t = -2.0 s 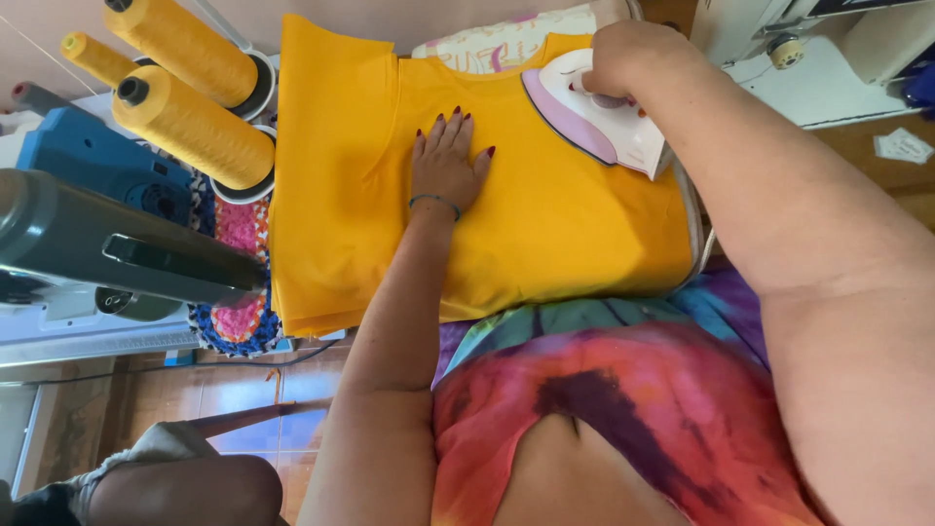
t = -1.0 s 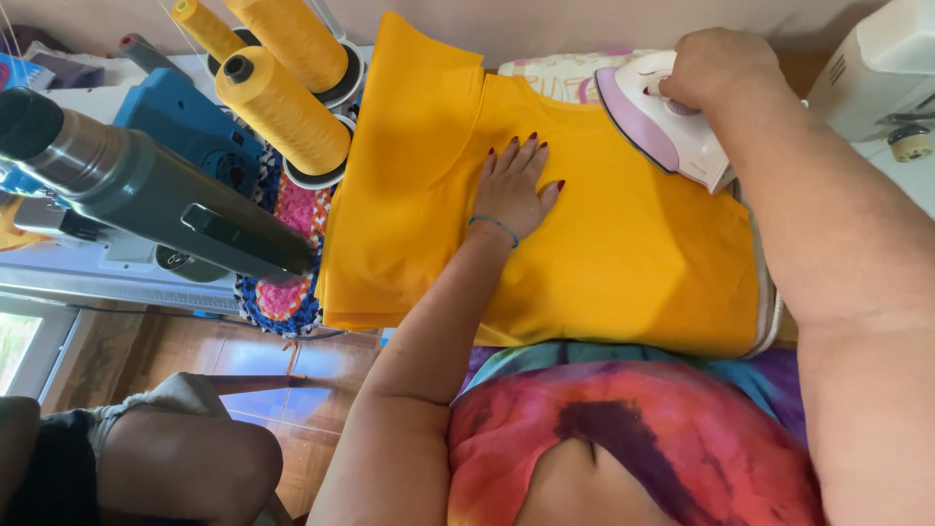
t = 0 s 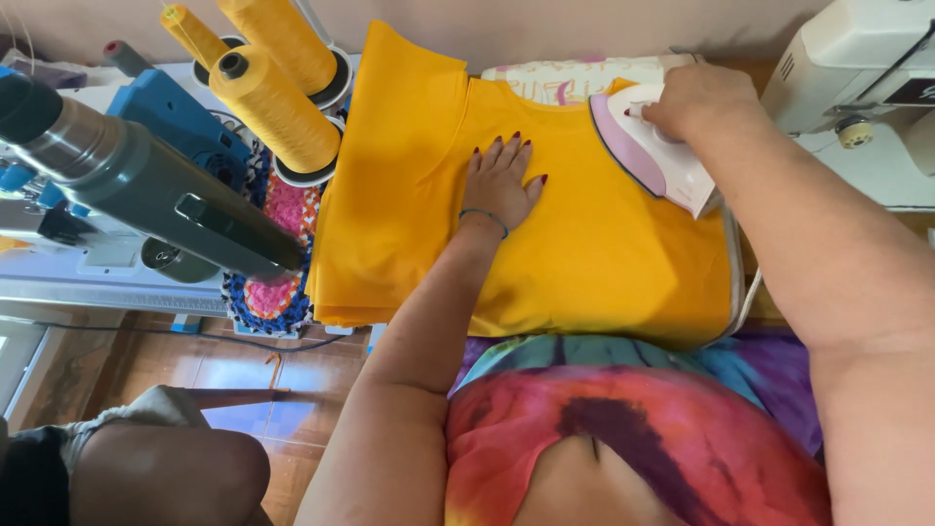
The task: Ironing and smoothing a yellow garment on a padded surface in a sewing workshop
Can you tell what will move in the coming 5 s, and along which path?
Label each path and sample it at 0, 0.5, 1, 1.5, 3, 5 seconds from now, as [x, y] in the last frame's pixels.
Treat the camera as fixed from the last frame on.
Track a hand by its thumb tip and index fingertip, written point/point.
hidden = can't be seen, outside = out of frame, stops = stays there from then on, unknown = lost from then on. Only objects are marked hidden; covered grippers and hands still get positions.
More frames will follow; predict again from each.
white and lilac iron: [653, 149] [648, 112] [586, 118] [612, 213] hidden hidden
left hand: [543, 175]/[530, 142] [541, 174]/[528, 140] [533, 173]/[516, 139] [514, 159]/[511, 140] [507, 168]/[506, 145] [515, 168]/[502, 140]
right hand: [638, 104]/[677, 101] [643, 65]/[674, 73] [574, 86]/[603, 75] [606, 197]/[618, 180] unknown

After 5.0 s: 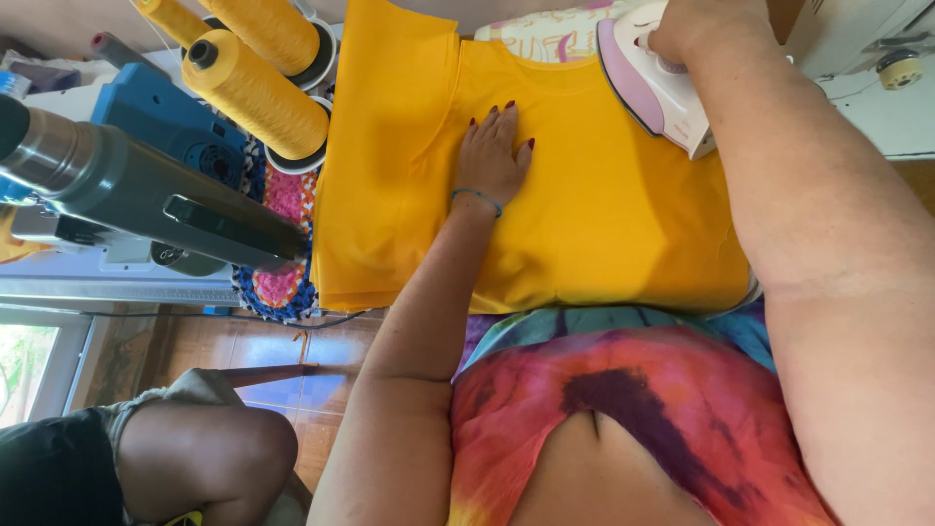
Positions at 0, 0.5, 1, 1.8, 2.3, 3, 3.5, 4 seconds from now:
white and lilac iron: hidden [658, 71] [843, 121] outside outside outside outside hidden
yellow sleeveless garment: [581, 190] [581, 190] [581, 190] [581, 190] [581, 190] [557, 216] [560, 205] [642, 166]
left hand: [529, 139]/[514, 108] [529, 143]/[516, 108] [529, 147]/[516, 109] [530, 143]/[515, 108] [526, 145]/[513, 113] [439, 168]/[414, 165] [439, 206]/[430, 214] [478, 151]/[482, 155]

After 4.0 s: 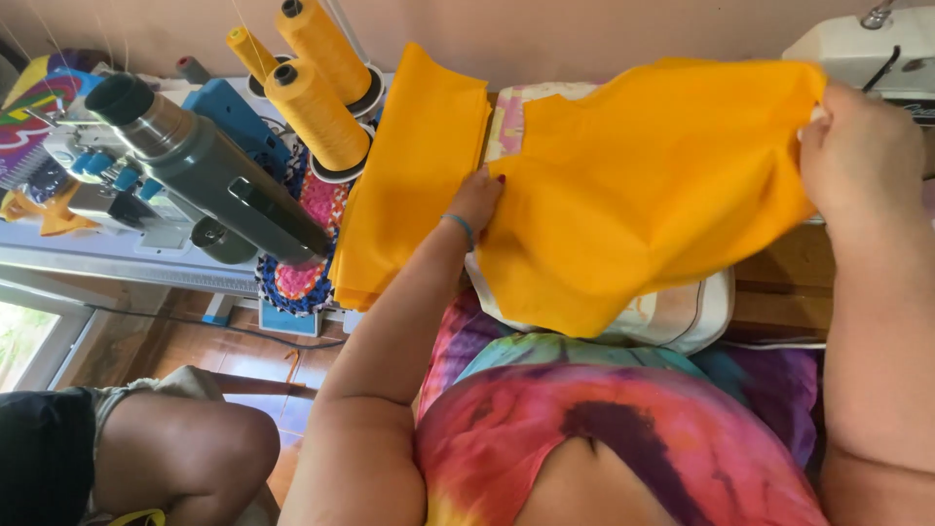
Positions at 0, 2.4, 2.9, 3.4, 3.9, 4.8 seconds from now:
white and lilac iron: hidden hidden [921, 249] [808, 215] [624, 163] [614, 134]
yellow sleeveless garment: [636, 197] [604, 239] [604, 239] [604, 239] [604, 239] [625, 238]
left hand: [498, 181]/[501, 186] outside/[641, 520] [576, 447]/[645, 487] [561, 223]/[547, 186] [548, 208]/[532, 176] [592, 93]/[575, 98]

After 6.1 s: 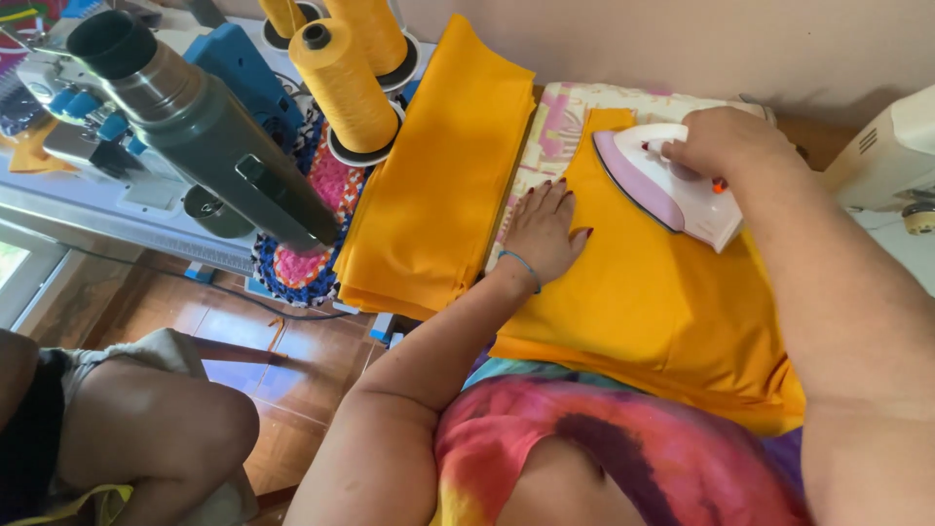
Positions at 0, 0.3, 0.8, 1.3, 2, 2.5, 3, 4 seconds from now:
white and lilac iron: [666, 184] [634, 155] [621, 147] [606, 194] [658, 202] [630, 146] [673, 195] [649, 156]
left hand: [587, 233]/[572, 200] [584, 229]/[567, 197] [554, 207]/[547, 185] [520, 214]/[532, 183] [553, 214]/[556, 192] [555, 215]/[552, 193] [557, 216]/[553, 195] [564, 218]/[547, 177]
right hand: [662, 149]/[688, 155] [625, 127]/[656, 122] [610, 123]/[642, 120] [598, 172]/[631, 185] [648, 168]/[684, 167] [626, 110]/[657, 110] [672, 156]/[693, 186] [652, 119]/[675, 125]

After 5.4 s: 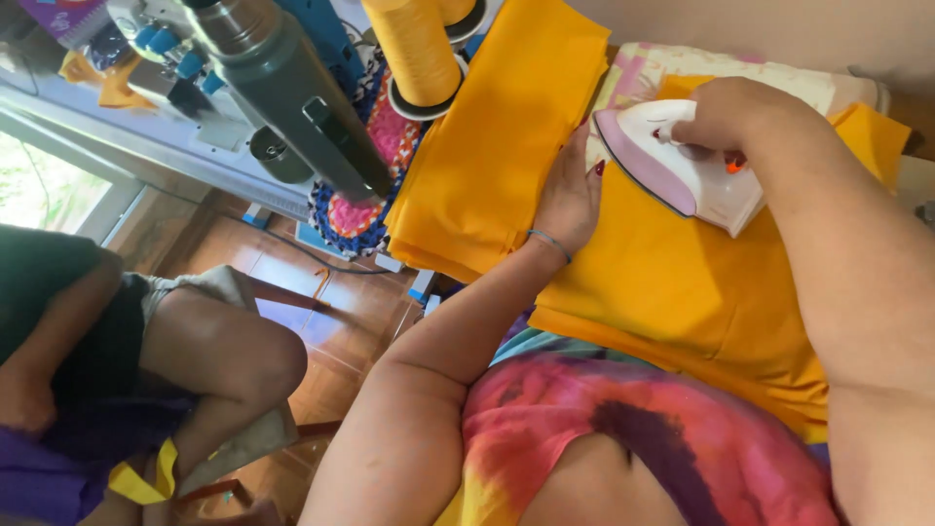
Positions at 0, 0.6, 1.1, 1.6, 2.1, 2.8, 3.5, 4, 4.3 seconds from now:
white and lilac iron: [675, 164] [692, 158] [693, 193] [668, 243] [678, 228] [714, 122] [734, 141] [738, 116] [740, 110]
left hand: [595, 169]/[586, 125] [600, 168]/[593, 128] [575, 160]/[565, 126] [576, 164]/[578, 133] [576, 164]/[581, 136] [613, 187]/[613, 168] stops
right hand: [679, 137]/[707, 152] [693, 120]/[732, 120] [688, 170]/[720, 160] [659, 224]/[677, 210] [674, 205]/[704, 199] [722, 95]/[750, 81] [750, 108]/[778, 118] [747, 82]/[783, 81] [746, 79]/[782, 82]

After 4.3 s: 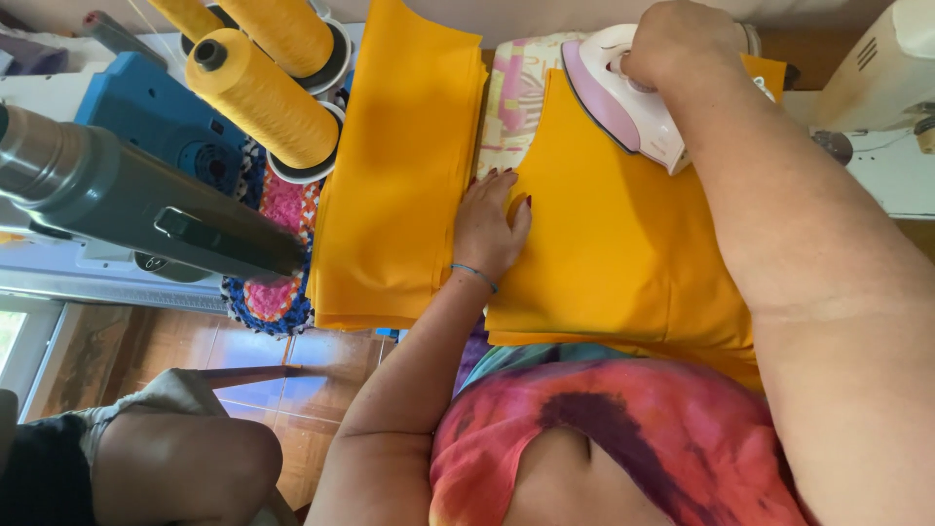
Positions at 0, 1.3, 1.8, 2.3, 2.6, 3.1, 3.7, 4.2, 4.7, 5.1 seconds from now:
white and lilac iron: [622, 96] [679, 268] outside outside outside outside stops
yellow sleeveless garment: [631, 234] [631, 234] [631, 234] [631, 234] [631, 234] [653, 241] [650, 240] [629, 257] [634, 252] [612, 152]
left hand: [524, 201]/[516, 176] [495, 189]/[513, 179] [505, 207]/[516, 180] [509, 209]/[502, 183] [515, 205]/[495, 186] [514, 210]/[493, 207] [483, 209]/[474, 227] [492, 286]/[491, 285] [506, 229]/[518, 212] [440, 46]/[454, 6]
right hand: [620, 65]/[655, 59] [647, 227]/[658, 215] outside outside outside [851, 340]/[868, 318] [840, 327]/[838, 314] [803, 345]/[791, 326] [782, 232]/[776, 224] [803, 36]/outside

